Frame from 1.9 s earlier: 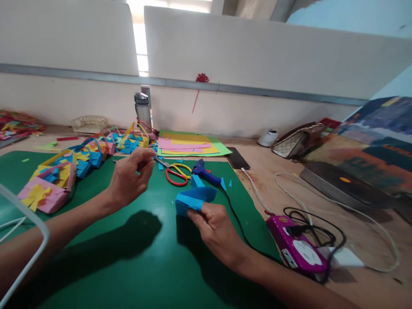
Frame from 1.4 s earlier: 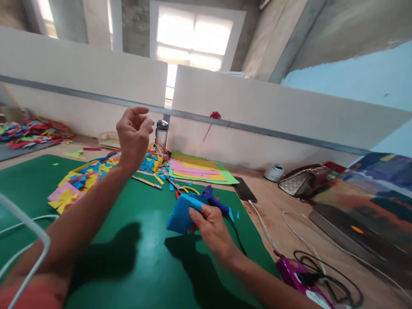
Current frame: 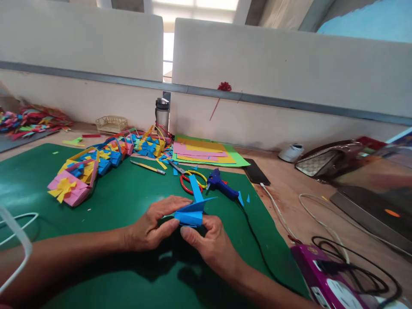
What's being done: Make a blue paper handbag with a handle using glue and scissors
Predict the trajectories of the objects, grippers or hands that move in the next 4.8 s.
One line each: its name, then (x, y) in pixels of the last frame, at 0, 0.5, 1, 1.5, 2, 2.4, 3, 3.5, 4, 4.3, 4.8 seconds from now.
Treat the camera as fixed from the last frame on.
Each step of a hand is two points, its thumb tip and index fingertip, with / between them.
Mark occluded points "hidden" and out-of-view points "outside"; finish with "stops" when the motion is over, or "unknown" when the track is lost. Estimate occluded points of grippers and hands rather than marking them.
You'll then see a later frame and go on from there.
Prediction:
blue paper handbag: (191, 214) (193, 210) (192, 209) (194, 205) (197, 205) (194, 202) (198, 205) (200, 202) (200, 204) (195, 204) (202, 214)
left hand: (179, 223)/(195, 204) (180, 220)/(193, 209) (178, 214)/(183, 217) (179, 212)/(179, 217) (181, 224)/(187, 219) (179, 224)/(185, 220) (177, 208)/(173, 216) (178, 205)/(172, 212) (191, 221)/(196, 219) (194, 225)/(197, 231) (197, 233)/(197, 236)
right hand: (180, 225)/(179, 236) (185, 218)/(183, 233) (187, 224)/(183, 231) (189, 217)/(192, 231) (192, 217)/(190, 228) (190, 223)/(187, 229) (211, 221)/(210, 213) (222, 219)/(220, 224) (210, 227)/(208, 235) (209, 226)/(209, 230) (210, 218)/(215, 233)

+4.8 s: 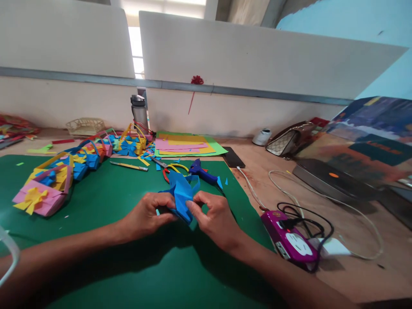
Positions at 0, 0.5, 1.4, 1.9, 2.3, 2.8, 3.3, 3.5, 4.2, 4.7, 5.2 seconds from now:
blue paper handbag: (182, 198) (180, 198) (174, 194) (175, 195) (176, 196) (178, 197) (178, 198) (178, 200) (176, 196) (181, 200) (182, 204)
left hand: (178, 215)/(179, 218) (180, 212)/(175, 225) (176, 212)/(173, 222) (176, 213)/(169, 223) (177, 218)/(169, 228) (179, 222)/(174, 230) (175, 220)/(179, 223) (174, 217)/(182, 216) (175, 218)/(182, 219) (180, 219)/(181, 227) (176, 205)/(172, 194)
right hand: (189, 200)/(194, 212) (190, 198)/(195, 212) (191, 198)/(192, 212) (186, 208)/(186, 216) (187, 210)/(189, 216) (185, 210)/(194, 223) (187, 211)/(197, 222) (187, 210)/(198, 221) (187, 203)/(193, 209) (190, 203)/(204, 216) (190, 204)/(203, 218)

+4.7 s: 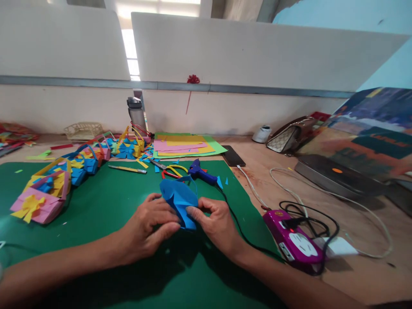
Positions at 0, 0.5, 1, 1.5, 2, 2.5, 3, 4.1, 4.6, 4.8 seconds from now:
blue paper handbag: (180, 203) (180, 207) (180, 211) (179, 210) (179, 211) (180, 211) (179, 210) (181, 199) (179, 198) (177, 198)
left hand: (178, 223)/(180, 230) (174, 208)/(170, 197) (175, 211)/(172, 195) (176, 212)/(175, 188) (176, 211)/(174, 192) (176, 212)/(168, 203) (175, 208)/(168, 199) (158, 172)/(163, 178) (167, 198)/(169, 208) (168, 195)/(175, 204)
right hand: (188, 205)/(203, 219) (188, 206)/(202, 221) (187, 208)/(201, 221) (186, 210)/(199, 223) (185, 212)/(198, 224) (185, 211)/(199, 225) (187, 210)/(201, 224) (199, 195)/(207, 208) (198, 190)/(202, 200) (209, 181)/(207, 180)

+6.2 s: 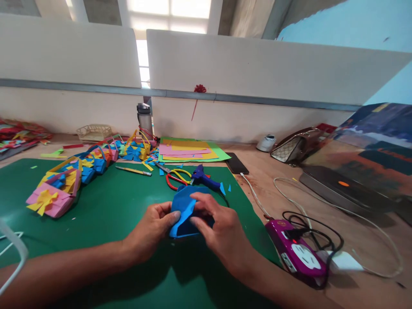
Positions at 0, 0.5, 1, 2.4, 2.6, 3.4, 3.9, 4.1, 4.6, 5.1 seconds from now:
blue paper handbag: (187, 213) (189, 214) (190, 215) (189, 212) (188, 214) (186, 216) (189, 217) (187, 218) (187, 222) (174, 196)
left hand: (186, 211)/(191, 209) (188, 212)/(195, 221) (184, 213)/(190, 215) (181, 216)/(190, 220) (184, 219)/(188, 226) (185, 223)/(179, 232) (184, 223)/(185, 230) (185, 222)/(185, 231) (183, 224)/(181, 237) (174, 197)/(176, 198)
right hand: (194, 217)/(188, 195) (192, 215)/(188, 220) (193, 215)/(195, 223) (200, 216)/(199, 224) (195, 221)/(195, 224) (193, 223)/(195, 232) (198, 214)/(196, 184) (199, 218)/(192, 186) (198, 223)/(184, 188) (184, 195)/(175, 163)

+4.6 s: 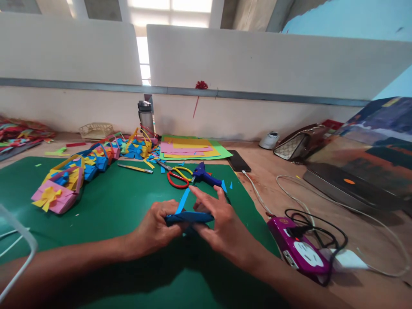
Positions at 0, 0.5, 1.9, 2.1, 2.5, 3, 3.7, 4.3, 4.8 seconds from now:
blue paper handbag: (188, 219) (175, 193) (184, 197) (181, 197) (174, 202) (176, 203) (186, 194) (182, 199) (181, 195)
left hand: (184, 221)/(182, 234) (175, 194)/(177, 195) (180, 202)/(181, 206) (175, 194)/(174, 194) (172, 196)/(172, 188) (174, 193)/(176, 183) (172, 188)/(173, 185) (182, 194)/(178, 191) (186, 205)/(182, 200)
right hand: (200, 220)/(185, 185) (185, 192)/(176, 160) (195, 194)/(195, 185) (195, 197)/(193, 190) (186, 208)/(183, 194) (182, 211)/(183, 191) (193, 199)/(186, 196) (188, 207)/(181, 191) (181, 211)/(182, 193)

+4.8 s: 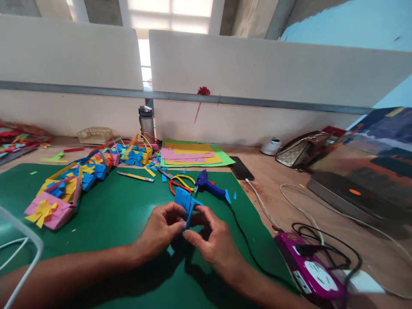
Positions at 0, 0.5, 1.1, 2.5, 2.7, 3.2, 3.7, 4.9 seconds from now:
blue paper handbag: (184, 210) (187, 211) (189, 217) (188, 219) (189, 218) (188, 222) (182, 223) (183, 217)
left hand: (190, 222)/(185, 215) (190, 214)/(181, 208) (186, 216)/(179, 217) (191, 222)/(189, 231) (190, 225)/(191, 229) (184, 227)/(183, 235) (179, 222)/(184, 213) (176, 213)/(179, 216)
right hand: (185, 229)/(185, 208) (185, 232)/(187, 213) (191, 224)/(191, 213) (198, 214)/(192, 204) (202, 212)/(193, 206) (198, 217)/(190, 213) (191, 229)/(183, 223) (199, 221)/(192, 217)

